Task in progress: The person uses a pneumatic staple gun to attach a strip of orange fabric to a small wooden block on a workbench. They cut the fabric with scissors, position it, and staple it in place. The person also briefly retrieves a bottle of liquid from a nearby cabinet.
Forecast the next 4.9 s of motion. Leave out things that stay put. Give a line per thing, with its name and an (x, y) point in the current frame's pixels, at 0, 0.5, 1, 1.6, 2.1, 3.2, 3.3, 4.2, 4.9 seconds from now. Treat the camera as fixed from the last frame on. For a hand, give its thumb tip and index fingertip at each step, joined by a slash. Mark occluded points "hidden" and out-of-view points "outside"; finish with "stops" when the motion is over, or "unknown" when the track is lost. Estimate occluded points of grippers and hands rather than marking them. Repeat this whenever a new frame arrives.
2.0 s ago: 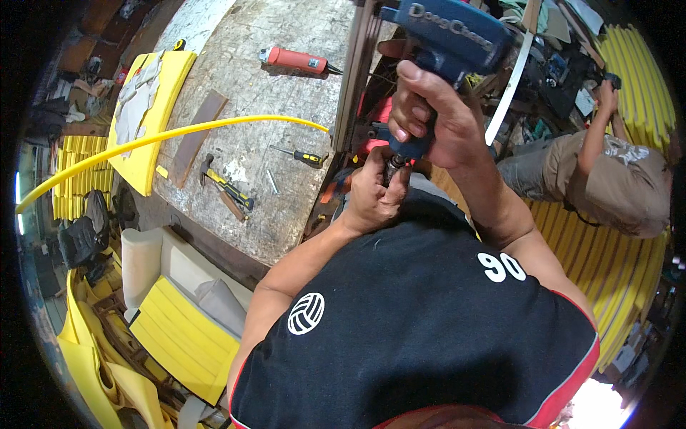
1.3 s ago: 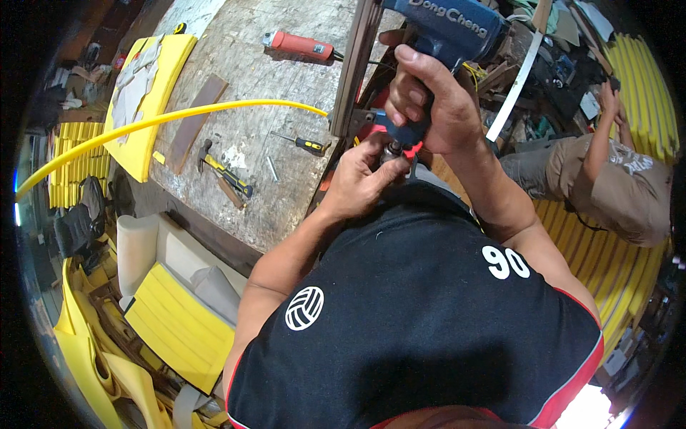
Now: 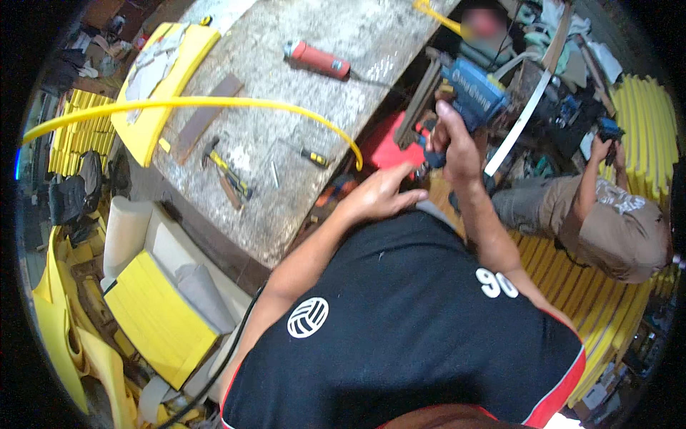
blue pneumatic staple gun: (456, 105) (485, 94) (503, 90) (473, 105) (394, 103) (374, 97) (372, 99) (362, 94) (360, 85)
black air hose: (238, 332) (310, 164) (280, 241) (273, 232) (272, 240) (269, 249) stops
left hand: (422, 195)/(416, 175) (385, 193)/(382, 172) (358, 198)/(353, 181) (342, 221)/(339, 204) (330, 227)/(319, 213) (326, 235)/(318, 221) stops
right hand: (442, 106)/(432, 101) (442, 110)/(449, 89) (474, 91)/(482, 80) (460, 108)/(454, 104) (389, 112)/(397, 116) (373, 105)/(384, 113) (370, 107)/(381, 114) (360, 106)/(372, 108) (360, 94)/(369, 98)

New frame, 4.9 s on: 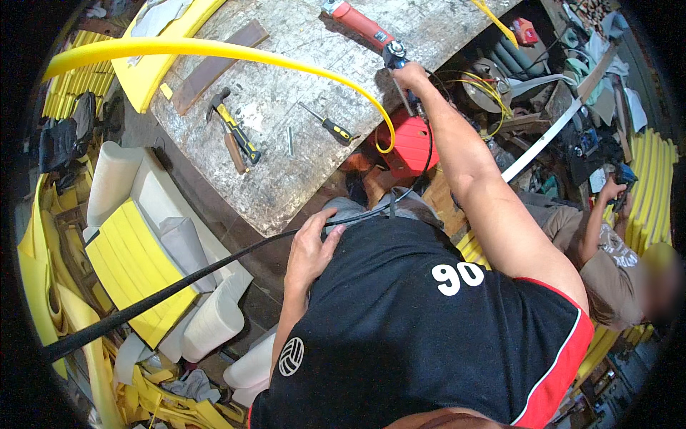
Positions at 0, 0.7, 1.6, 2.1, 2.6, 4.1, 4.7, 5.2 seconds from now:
blue pneumatic staple gun: (397, 62) (472, 101) (529, 148) (537, 146) (539, 156) (516, 149) (524, 152) (488, 119)
black air hose: (277, 237) (298, 213) (498, 209) (516, 201) hidden hidden outside (408, 175)
left hand: (341, 228)/(333, 211) (358, 217)/(355, 194) (465, 184)/(449, 197) (481, 182)/(461, 191) (484, 185)/(467, 199) (461, 188)/(451, 184) (468, 186)/(446, 192) (399, 183)/(391, 165)
right hand: (395, 73)/(402, 78) (465, 94)/(458, 100) (525, 136)/(498, 118) (504, 153)/(496, 142) (501, 176)/(492, 166) (483, 176)/(480, 167) (495, 167)/(487, 169) (479, 117)/(472, 118)

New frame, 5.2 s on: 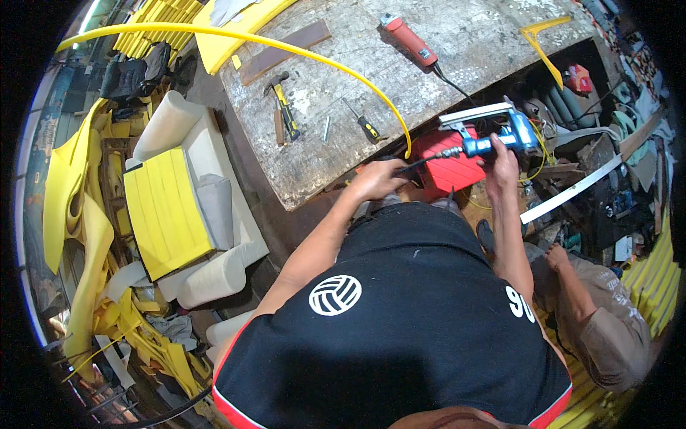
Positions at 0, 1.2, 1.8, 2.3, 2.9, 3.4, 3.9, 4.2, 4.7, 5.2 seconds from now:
blue pneumatic staple gun: (495, 134) (409, 81) stops
black air hose: (405, 167) (298, 192) (296, 208) (351, 197) (471, 158) (490, 168) (490, 168) (490, 168) hidden hidden
left hand: (407, 183)/(406, 167) (385, 200)/(384, 193) (387, 224)/(409, 208) (340, 180)/(339, 167) (346, 66)/(356, 60) (376, 133)/(380, 120) (302, 255)/(300, 250) (299, 244)/(298, 240) (277, 252)/(278, 247) (239, 248)/(241, 250)
right hand: (495, 136)/(489, 137) (425, 126)/(427, 121) (442, 167)/(445, 158) (459, 156)/(462, 152) (495, 181)/(483, 176) (514, 206)/(504, 194) (413, 281)/(417, 280) (425, 290)/(430, 293) (351, 197)/(363, 186) (315, 186)/(332, 167)

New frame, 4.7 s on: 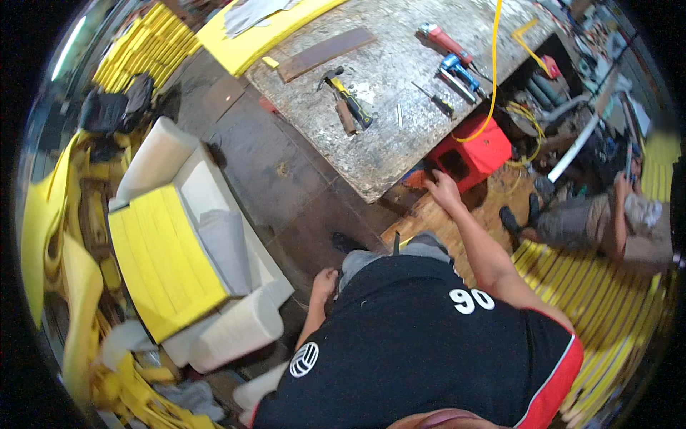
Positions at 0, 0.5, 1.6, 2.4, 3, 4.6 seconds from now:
left hand: (337, 272)/(333, 268) (274, 285)/(276, 287) (240, 192)/(241, 196) (196, 165)/(198, 171) (167, 116)/(170, 119) (202, 46)/(202, 49)
right hand: (429, 180)/(435, 170) (384, 180)/(399, 158) (305, 135)/(313, 125) (202, 85)/(209, 78) outside outside

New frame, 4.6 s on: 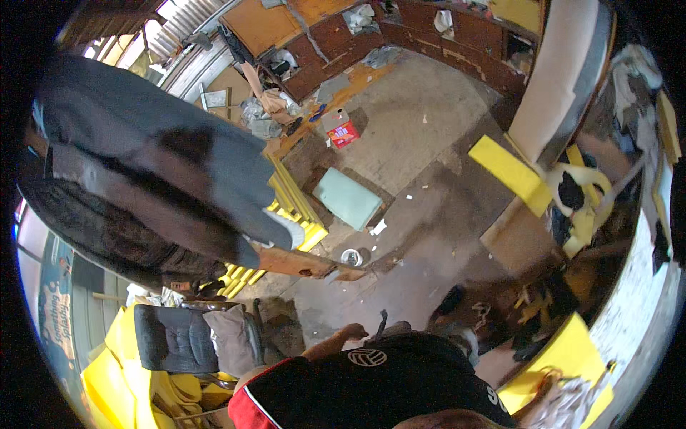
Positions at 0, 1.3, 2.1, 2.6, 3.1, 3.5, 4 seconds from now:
orange-handled scissors: (549, 378) (487, 148) (456, 86) (430, 68) (411, 54) (415, 52) (387, 32)
left hand: (367, 337)/(363, 335) (247, 7)/outside outside outside outside outside outside
right hand: (557, 371)/(563, 369) (483, 151)/(487, 161) (458, 92)/(459, 97) (430, 74)/(440, 79) (411, 59)/(421, 63) (415, 58)/(421, 59) (389, 37)/(394, 38)

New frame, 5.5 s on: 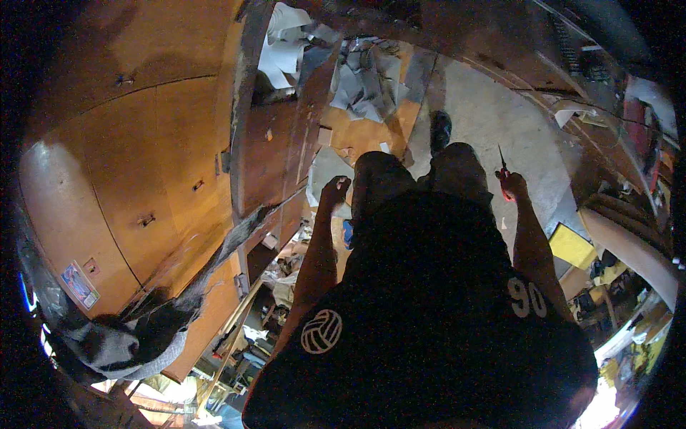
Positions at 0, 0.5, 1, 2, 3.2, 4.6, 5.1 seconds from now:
orange-handled scissors: (504, 174) (494, 167) (407, 91) (341, 225) (296, 281) stops
pale orange fabric strip: hidden hidden hidden (284, 279) (284, 279) (284, 279) (299, 281)
left hand: (349, 181)/(346, 179) (354, 198)/(357, 195) (373, 255)/(376, 254) (371, 301)/(378, 299) (316, 312)/(320, 310) (313, 271)/(312, 271) (309, 270)/(307, 271)
right hand: (496, 172)/(504, 189) (491, 171)/(494, 169) (407, 100)/(403, 90) (340, 231)/(342, 219) (296, 286)/(297, 276) (298, 289)/(297, 283) (300, 283)/(297, 277)

